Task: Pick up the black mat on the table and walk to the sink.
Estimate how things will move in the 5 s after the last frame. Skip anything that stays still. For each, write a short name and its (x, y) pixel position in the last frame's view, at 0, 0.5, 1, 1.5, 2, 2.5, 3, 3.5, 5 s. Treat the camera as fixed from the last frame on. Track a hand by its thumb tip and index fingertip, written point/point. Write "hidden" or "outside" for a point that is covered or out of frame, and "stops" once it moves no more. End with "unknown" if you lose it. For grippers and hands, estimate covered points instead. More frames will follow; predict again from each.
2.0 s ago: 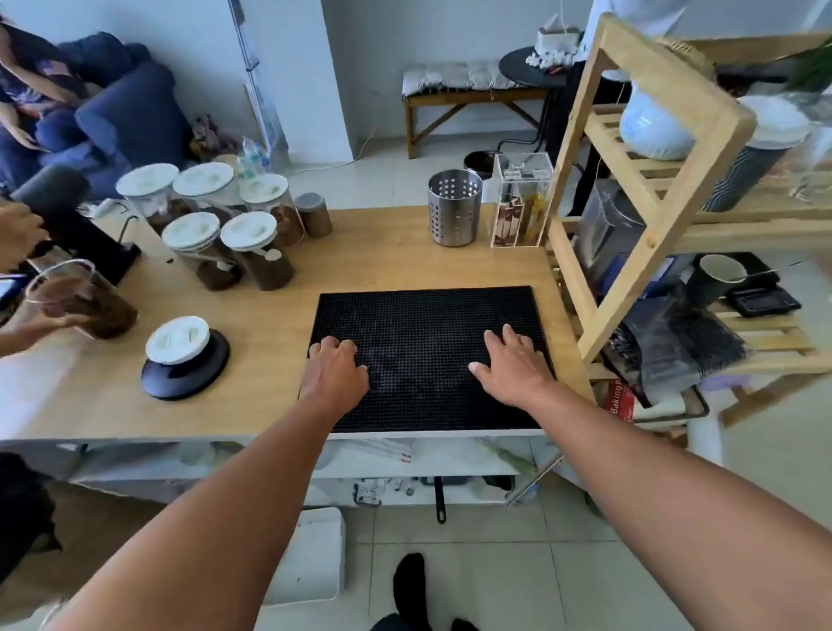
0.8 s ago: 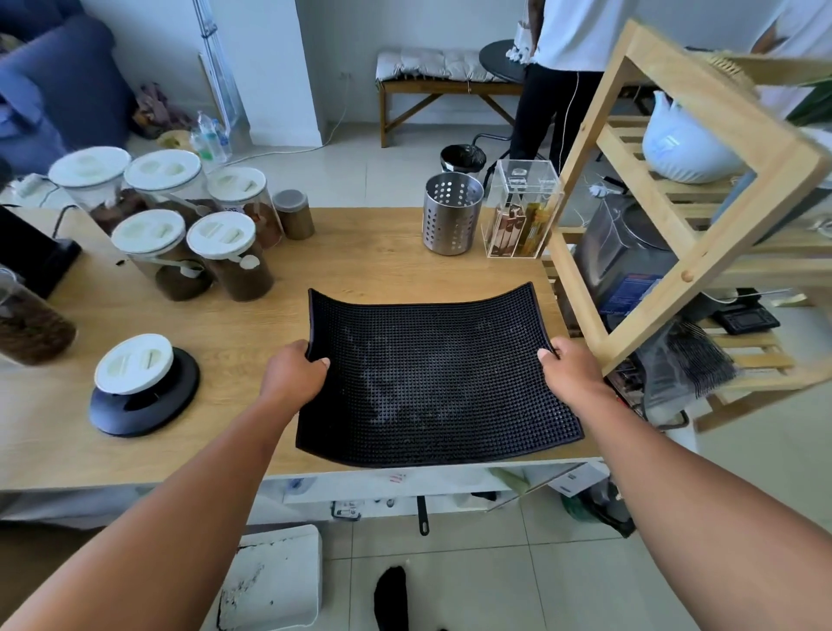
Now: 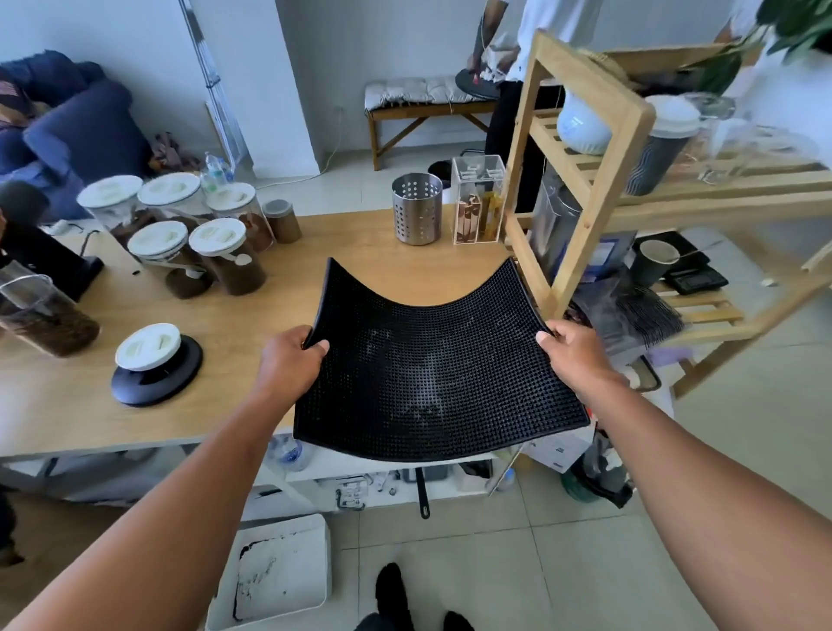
black rubber mat: (432, 380) (516, 446) (686, 594) outside outside hidden hidden hidden hidden
left hand: (321, 341)/(324, 348) (419, 370)/(423, 377) (582, 440)/(583, 445) outside outside outside unknown
right hand: (540, 332)/(542, 325) (670, 448)/(663, 439) outside outside unknown

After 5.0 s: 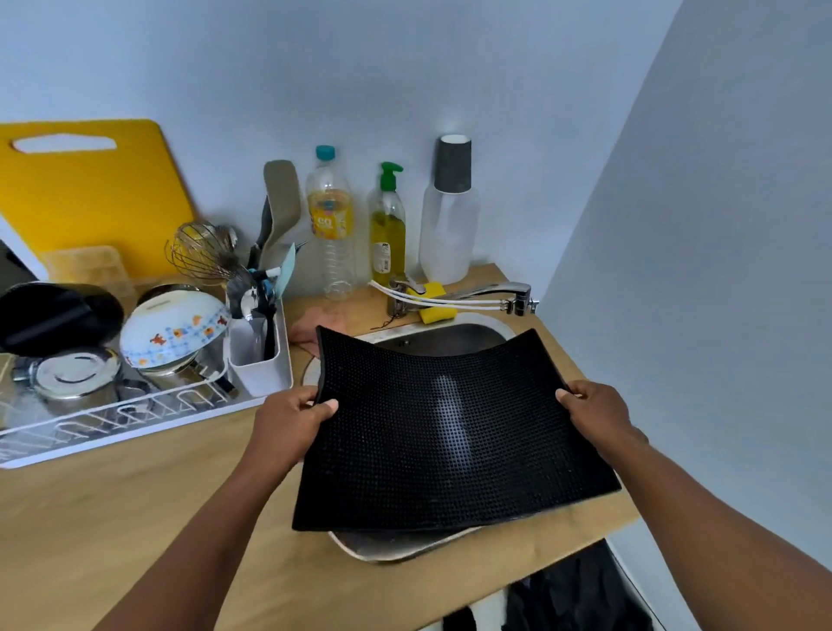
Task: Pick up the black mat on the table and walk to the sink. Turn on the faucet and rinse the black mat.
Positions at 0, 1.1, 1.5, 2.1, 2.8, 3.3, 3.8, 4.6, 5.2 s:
black rubber mat: (449, 440) (481, 411) (479, 415) (478, 416) (482, 413) stops
small black brush with white bristles: (256, 319) (256, 319) (256, 319) (256, 319) (256, 319) (256, 319) (257, 298) (258, 289) (446, 410)
left hand: (333, 403)/(339, 396) (392, 407)/(392, 409) (433, 284)/(419, 280) (418, 280)/(409, 285) (492, 297)/(498, 293) (475, 312)/(469, 290) (300, 314)/(298, 311) (292, 291)/(276, 305) (456, 417)/(454, 424)
right hand: (559, 392)/(553, 393) (547, 354)/(548, 363) (547, 353)/(547, 361) (549, 353)/(549, 364) (550, 354)/(550, 364) (543, 350)/(551, 364) (536, 351)/(544, 364) stops

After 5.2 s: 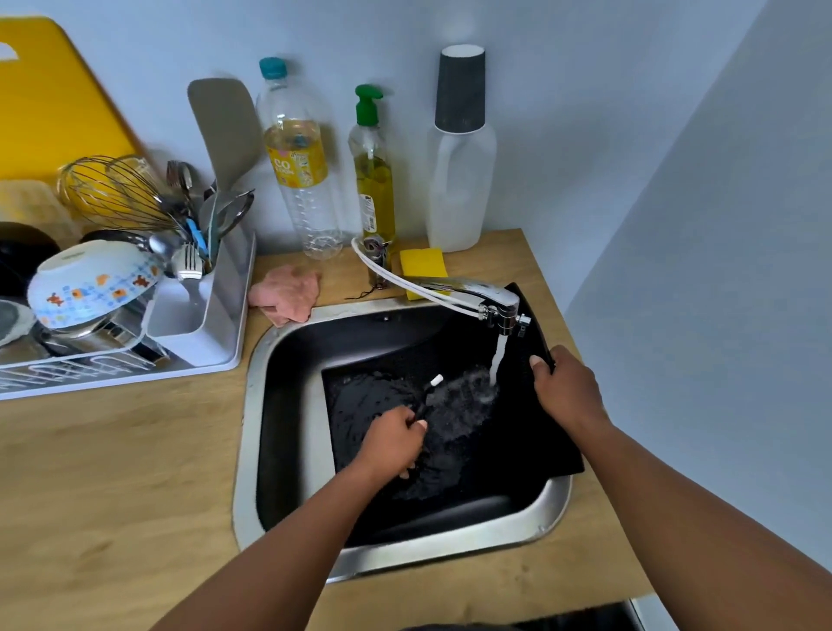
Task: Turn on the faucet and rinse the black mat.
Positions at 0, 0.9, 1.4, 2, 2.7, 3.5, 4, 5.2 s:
black rubber mat: (455, 423) (447, 419) (460, 420) (476, 425) (487, 429) (487, 438) (487, 437) (511, 423)
small black brush with white bristles: (421, 405) (471, 396) (419, 390) (415, 391) (419, 384) (429, 387) (416, 413) (476, 386)
left hand: (420, 422)/(417, 428) (471, 414)/(462, 430) (421, 402)/(417, 426) (411, 400)/(405, 425) (426, 394)/(420, 417) (440, 400)/(435, 421) (414, 424)/(406, 445) (474, 400)/(464, 425)
right hand: (536, 355)/(545, 369) (519, 357)/(529, 370) (532, 348)/(524, 355) (553, 359)/(541, 363) (562, 372)/(550, 380) (577, 375)/(571, 387) (584, 369)/(585, 386) (598, 358)/(595, 354)

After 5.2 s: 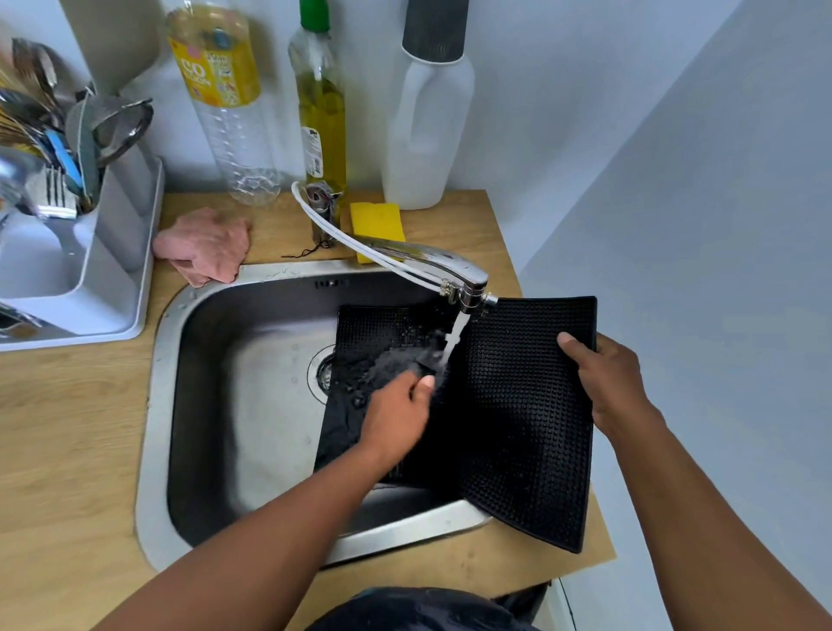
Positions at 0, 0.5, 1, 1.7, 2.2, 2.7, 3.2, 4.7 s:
black rubber mat: (465, 403) (463, 403) (485, 420) (469, 426) (452, 423) (451, 411) (446, 413) (437, 415)
small black brush with white bristles: (432, 364) (441, 365) (376, 380) (351, 362) (342, 319) (344, 289) (377, 342) (433, 356)
left hand: (427, 378)/(415, 404) (439, 381)/(430, 407) (373, 388)/(365, 409) (352, 392)/(330, 386) (325, 346)/(313, 336) (332, 315)/(317, 306) (378, 367)/(363, 375) (430, 371)/(419, 393)
right hand: (559, 340)/(557, 336) (475, 311)/(479, 289) (531, 350)/(542, 348) (476, 333)/(486, 333) (491, 355)/(493, 350) (493, 327)/(496, 335) (496, 330)/(496, 337) (465, 347)/(473, 367)

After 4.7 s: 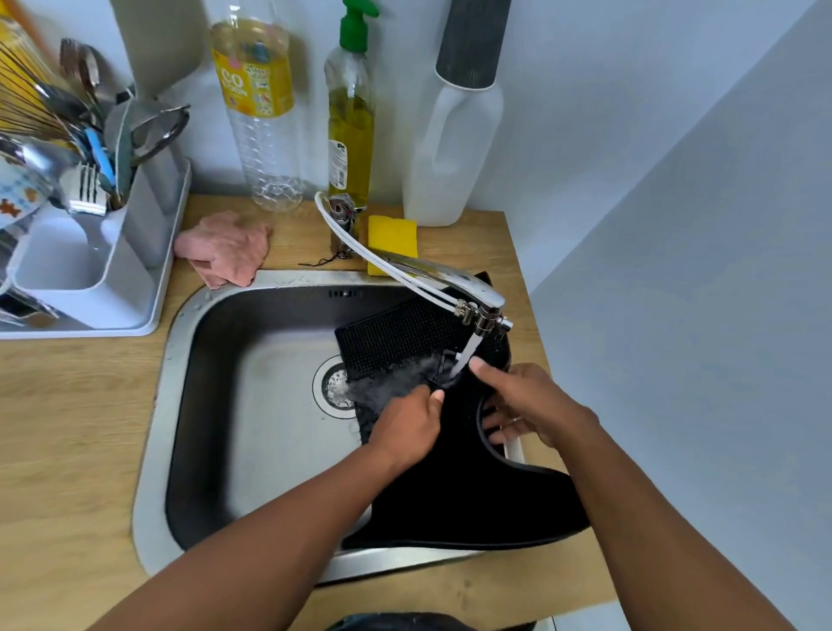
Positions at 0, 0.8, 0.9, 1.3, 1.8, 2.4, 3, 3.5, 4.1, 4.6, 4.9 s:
black rubber mat: (442, 436) (441, 440) (438, 444) (435, 439) (453, 431) (481, 427) (477, 432) (478, 409) (478, 411) (461, 420) (460, 407)
small black brush with white bristles: (441, 375) (457, 360) (463, 361) (372, 350) (401, 356) (457, 356) (413, 391) (416, 376) (424, 383) (360, 401) (445, 409)
left hand: (437, 390)/(425, 412) (444, 377)/(426, 394) (453, 374)/(436, 392) (371, 359)/(363, 378) (392, 374)/(383, 390) (455, 372)/(442, 393) (417, 409)/(406, 441) (417, 393)/(405, 423) (420, 399)/(411, 428) (364, 410)/(354, 426) (437, 434)/(424, 447)
right hand: (475, 369)/(481, 390) (474, 410)/(462, 396) (475, 415)/(461, 403) (475, 431)/(480, 420) (503, 367)/(487, 344) (528, 363)/(517, 346) (514, 379)/(510, 368) (507, 321)/(507, 304) (541, 351)/(537, 340) (533, 365)/(531, 354) (529, 370)/(527, 360)

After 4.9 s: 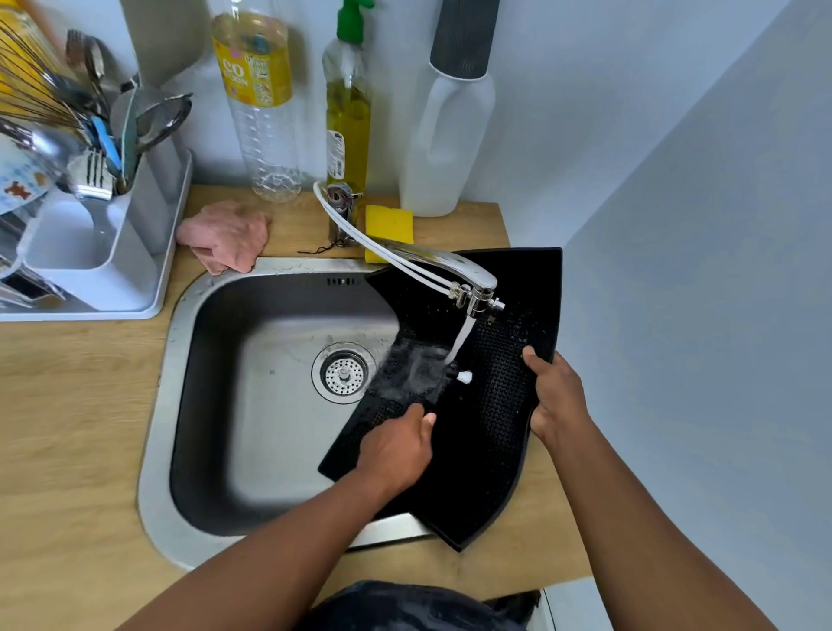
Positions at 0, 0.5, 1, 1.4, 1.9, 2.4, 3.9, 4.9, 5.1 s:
black rubber mat: (455, 390) (450, 395) (449, 395) (444, 386) (412, 390) (407, 391) (458, 402) (472, 405) (472, 410)
small black brush with white bristles: (439, 392) (446, 412) (351, 406) (349, 389) (339, 323) (451, 355) (425, 351) (402, 393) (362, 383)
left hand: (432, 416)/(419, 429) (427, 438)/(412, 453) (351, 428)/(330, 431) (345, 436)/(328, 419) (317, 352)/(320, 337) (446, 372)/(438, 394) (426, 367)/(416, 384) (388, 410)/(375, 417) (367, 396)/(355, 408)
right hand: (521, 353)/(519, 344) (519, 358)/(519, 350) (518, 373)/(521, 370) (518, 276)/(526, 256) (549, 417)/(555, 416) (496, 340)/(497, 345) (550, 364)/(540, 353) (575, 387)/(568, 370) (568, 391)/(561, 377)

